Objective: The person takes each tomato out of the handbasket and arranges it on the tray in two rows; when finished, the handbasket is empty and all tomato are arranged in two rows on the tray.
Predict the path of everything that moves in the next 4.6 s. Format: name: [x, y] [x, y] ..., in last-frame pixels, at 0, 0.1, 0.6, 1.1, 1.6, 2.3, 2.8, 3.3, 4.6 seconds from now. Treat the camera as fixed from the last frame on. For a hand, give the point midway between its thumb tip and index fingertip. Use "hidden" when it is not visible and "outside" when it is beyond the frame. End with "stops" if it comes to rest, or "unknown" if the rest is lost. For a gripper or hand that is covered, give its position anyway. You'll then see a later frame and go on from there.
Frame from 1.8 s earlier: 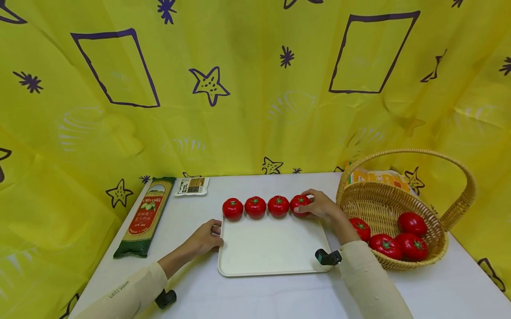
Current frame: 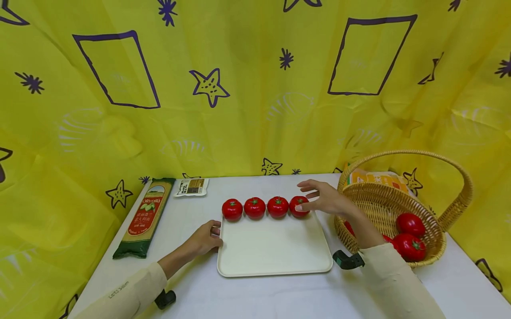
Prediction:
right hand: [301, 197] [303, 199] [327, 210] [351, 210] [356, 212] [355, 220] [355, 222] [355, 225] [356, 227]

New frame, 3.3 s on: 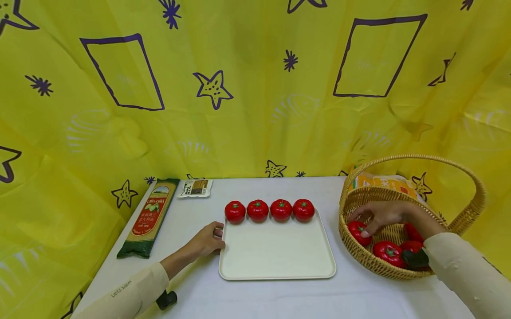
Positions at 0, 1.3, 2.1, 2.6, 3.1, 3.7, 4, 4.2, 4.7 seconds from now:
red tomato: [359, 233] [363, 235] [364, 225] [372, 224] [371, 228] [359, 225] [351, 226] [346, 226] [333, 222]
right hand: [360, 230] [361, 232] [360, 220] [367, 215] [369, 220] [361, 228] [352, 228] [346, 227] [332, 223]

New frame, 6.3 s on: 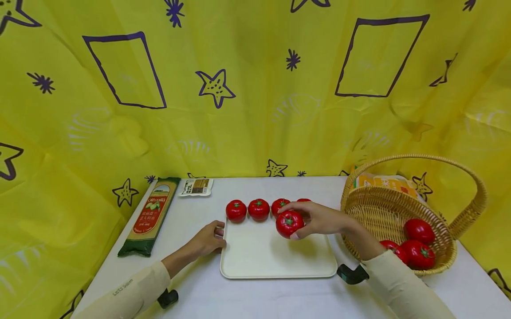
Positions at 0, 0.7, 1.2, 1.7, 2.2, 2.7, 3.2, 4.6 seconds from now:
red tomato: [290, 224] [277, 228] [270, 231] [262, 235] [256, 237] [252, 234] [248, 235] [243, 235]
right hand: [289, 226] [277, 229] [270, 233] [262, 236] [257, 238] [251, 235] [248, 236] [245, 236]

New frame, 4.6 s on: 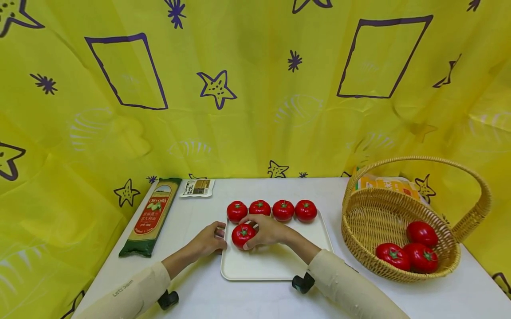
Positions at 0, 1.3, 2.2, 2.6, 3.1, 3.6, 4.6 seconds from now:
red tomato: [422, 234] [422, 234] [422, 234] [422, 234] [422, 234] [422, 234] [400, 228]
right hand: [245, 238] [257, 231] [335, 224] [363, 215] [395, 208] [411, 215] [398, 215]

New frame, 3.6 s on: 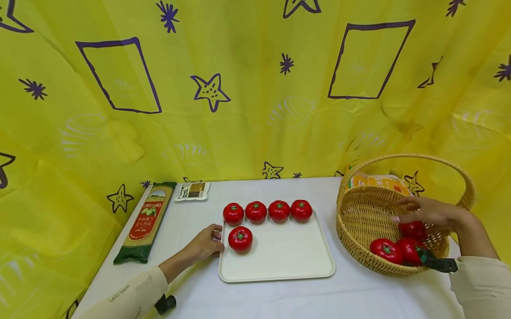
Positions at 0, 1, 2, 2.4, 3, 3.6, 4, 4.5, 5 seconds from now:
red tomato: [413, 229] [392, 223] [382, 220] [379, 219] [376, 219] [373, 214] [371, 213] stops
right hand: [402, 211] [390, 211] [383, 216] [380, 216] [375, 216] [372, 212] [370, 209] stops

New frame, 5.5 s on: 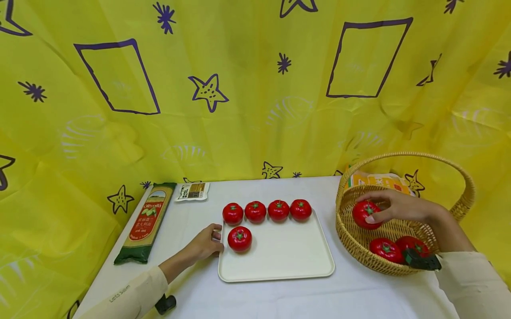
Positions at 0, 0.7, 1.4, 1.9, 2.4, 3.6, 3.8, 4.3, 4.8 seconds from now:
red tomato: [367, 214] [363, 220] [356, 222] [347, 224] [340, 225] [315, 226] [310, 226] [302, 229] [295, 229]
right hand: [367, 210] [362, 217] [352, 220] [344, 223] [337, 225] [312, 228] [308, 228] [298, 230] [292, 230]

